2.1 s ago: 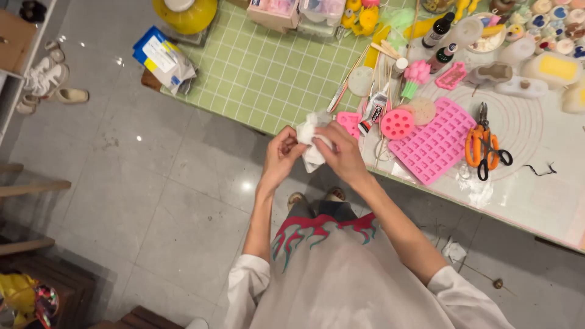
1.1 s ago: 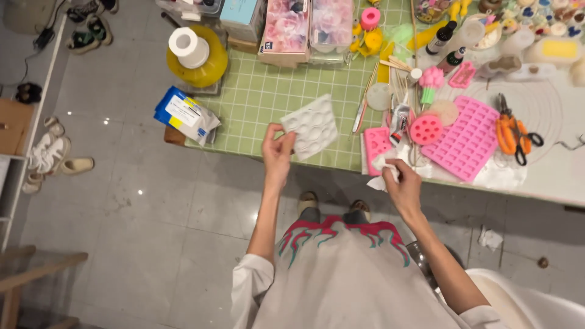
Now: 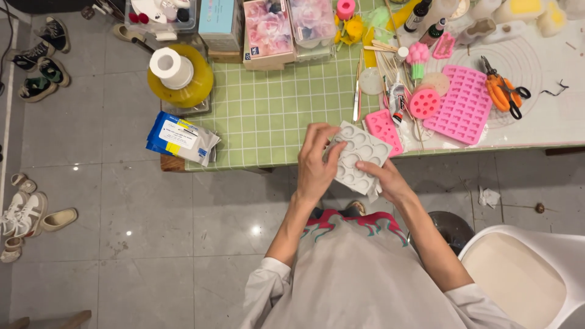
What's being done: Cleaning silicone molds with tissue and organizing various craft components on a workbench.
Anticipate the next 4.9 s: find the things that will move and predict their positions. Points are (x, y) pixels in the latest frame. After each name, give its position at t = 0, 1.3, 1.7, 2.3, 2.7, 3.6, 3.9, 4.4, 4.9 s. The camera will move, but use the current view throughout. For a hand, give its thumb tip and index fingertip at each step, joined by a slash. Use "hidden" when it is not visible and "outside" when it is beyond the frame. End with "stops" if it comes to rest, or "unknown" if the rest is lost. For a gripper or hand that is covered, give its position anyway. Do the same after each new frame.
white square silicone mold with round cavities: (359, 158) (360, 161) (359, 147) (368, 151) (360, 154) (345, 145) (355, 143) (353, 144) (345, 139)
crumpled white tissue: (375, 191) (383, 189) (363, 184) (361, 191) (355, 191) (410, 155) (372, 166) (371, 166) (378, 171)
left hand: (341, 142)/(334, 128) (278, 181)/(272, 192) (329, 154)/(326, 148) (339, 156)/(338, 151) (325, 155)/(325, 156) (330, 149)/(337, 152) (335, 150)/(343, 154) (338, 152)/(346, 154) (332, 151)/(340, 151)
right hand: (360, 164)/(355, 150) (370, 158)/(362, 152) (368, 146)/(356, 139) (362, 157)/(357, 147) (359, 157)/(358, 143) (384, 144)/(405, 133) (350, 164)/(350, 152) (349, 159)/(350, 154) (365, 159)/(367, 153)

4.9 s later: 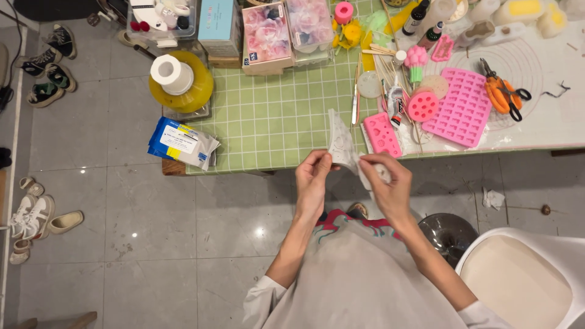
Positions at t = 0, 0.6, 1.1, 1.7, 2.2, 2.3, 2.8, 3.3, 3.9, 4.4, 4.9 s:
white square silicone mold with round cavities: (342, 143) (336, 138) (341, 148) (354, 147) (365, 138) (366, 136) (358, 141) (348, 156) (341, 172) (335, 178) (336, 169)
crumpled white tissue: (375, 175) (355, 176) (373, 193) (363, 188) (363, 186) (364, 186) (363, 188) (378, 192) (375, 154) (389, 180) (382, 175)
left hand: (329, 156)/(337, 155) (332, 162)/(337, 161) (316, 156)/(325, 155) (328, 155)/(326, 151) (355, 164)/(350, 154) (356, 164)/(353, 156) (349, 160)/(349, 159) (297, 190)/(300, 168) (332, 163)/(337, 163) (325, 168)/(329, 168) (328, 162)/(327, 156)
right hand: (362, 163)/(364, 157) (344, 165)/(345, 157) (376, 172)/(376, 184) (363, 165)/(356, 156) (363, 168)/(358, 161) (364, 168)/(359, 161) (360, 167)/(356, 164) (369, 166)/(360, 163) (374, 167)/(373, 158) (386, 179)/(384, 171) (381, 176)/(384, 174)

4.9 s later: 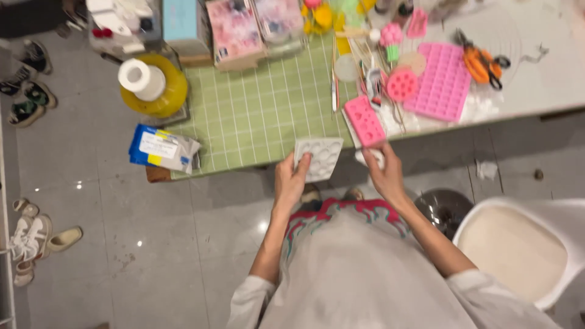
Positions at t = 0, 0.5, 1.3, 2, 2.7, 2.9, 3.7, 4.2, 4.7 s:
white square silicone mold with round cavities: (318, 158) (318, 160) (305, 158) (324, 179) (328, 184) (330, 186) (326, 181) (323, 158) (327, 168)
crumpled white tissue: (368, 157) (354, 163) (362, 160) (350, 162) (345, 162) (364, 155) (356, 161) (355, 184) (358, 169)
left hand: (309, 153)/(308, 147) (305, 153)/(309, 152) (299, 154)/(299, 150) (321, 168)/(322, 165) (327, 172)/(328, 168) (325, 174)/(326, 170) (323, 169)/(325, 167) (307, 148)/(292, 136) (327, 163)/(327, 159)
right hand: (366, 158)/(370, 156) (340, 155)/(341, 153) (352, 152)/(349, 155) (337, 160)/(342, 154) (336, 160)/(340, 158) (357, 139)/(354, 144) (340, 155)/(338, 162) (343, 159)/(337, 161) (345, 161)/(342, 165)

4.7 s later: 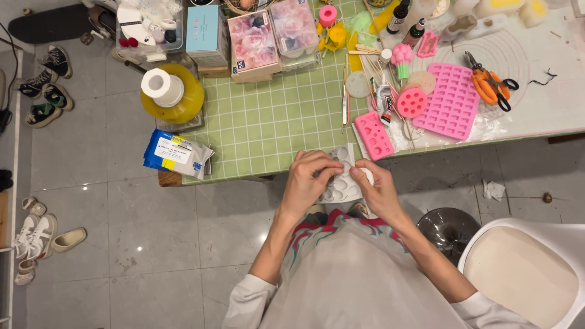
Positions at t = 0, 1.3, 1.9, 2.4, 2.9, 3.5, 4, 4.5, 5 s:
white square silicone mold with round cavities: (336, 175) (343, 157) (341, 156) (338, 150) (342, 150) (340, 149) (339, 146) (335, 148) (317, 163)
crumpled white tissue: (367, 178) (372, 178) (367, 191) (355, 192) (355, 195) (352, 194) (353, 192) (355, 190) (346, 206)
left hand: (337, 169)/(338, 166) (356, 178)/(354, 171) (278, 180)/(274, 191) (335, 168)/(332, 165) (344, 166)/(341, 163) (335, 167)/(335, 168) (319, 171)/(313, 169) (326, 168)/(326, 165) (304, 172)/(308, 165)
right hand: (354, 170)/(351, 174) (360, 162)/(355, 168) (367, 156)/(361, 163) (355, 162)/(351, 168) (362, 165)/(353, 166) (359, 164)/(351, 162) (360, 160)/(352, 162) (349, 173)/(348, 174) (345, 175)/(337, 175)

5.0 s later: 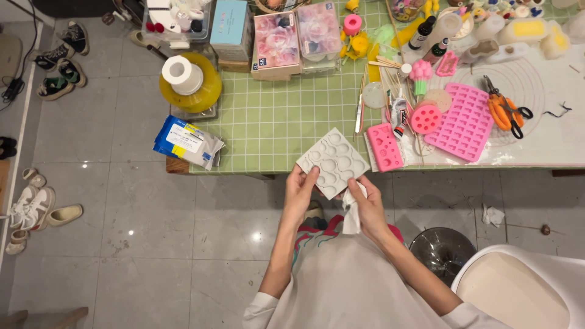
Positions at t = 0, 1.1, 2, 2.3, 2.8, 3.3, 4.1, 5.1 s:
white square silicone mold with round cavities: (333, 163) (292, 197) (243, 198) (245, 159) (243, 106) stops
crumpled white tissue: (352, 209) (354, 159) (314, 120) (319, 148) (383, 191) (407, 177) (434, 147) (447, 137)
small pink rectangular silicone mold with mixed shapes: (384, 147) (384, 147) (384, 147) (384, 147) (384, 147) (384, 147) (407, 135) (433, 110)
left hand: (316, 170)/(320, 164) (279, 205)/(284, 192) (236, 204)/(235, 204) (241, 167)/(242, 165) (241, 114)/(241, 115) (337, 156)/(340, 151) (400, 135)/(392, 125) (429, 110)/(431, 106)
right hand: (356, 179)/(347, 178) (362, 138)/(360, 133) (319, 124)/(316, 121) (322, 155)/(321, 150) (383, 177)/(379, 180) (394, 172)/(402, 165) (423, 138)/(415, 128) (427, 128)/(426, 122)

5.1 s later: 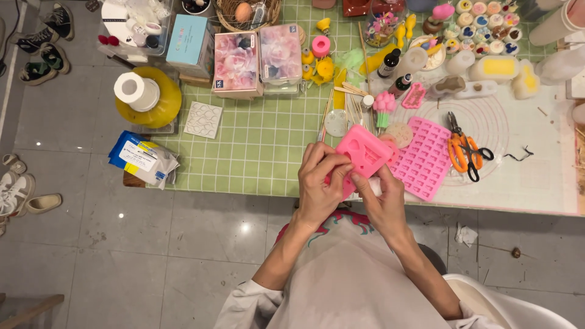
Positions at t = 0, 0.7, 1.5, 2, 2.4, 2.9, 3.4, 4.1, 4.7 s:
crumpled white tissue: (375, 186) (393, 206) (382, 199) (379, 196) (393, 193) (388, 191) (381, 193) (398, 191) (390, 196)
small pink rectangular silicone mold with mixed shapes: (359, 158) (381, 175) (373, 176) (369, 173) (375, 170) (367, 182) (360, 186) (371, 176) (373, 182)
left hand: (348, 162)/(348, 160) (327, 175)/(321, 175) (364, 172)/(367, 165) (360, 167)/(359, 163) (345, 177)/(343, 173) (367, 164)/(370, 162) (359, 166)/(364, 162) (311, 159)/(309, 170) (367, 161)/(366, 156)
right hand: (355, 175)/(356, 167) (399, 178)/(392, 171) (378, 176)/(373, 168) (373, 171)/(367, 163) (388, 171)/(384, 163) (370, 176)/(376, 166) (362, 182)/(368, 173) (386, 175)/(388, 164) (373, 189)/(372, 177)

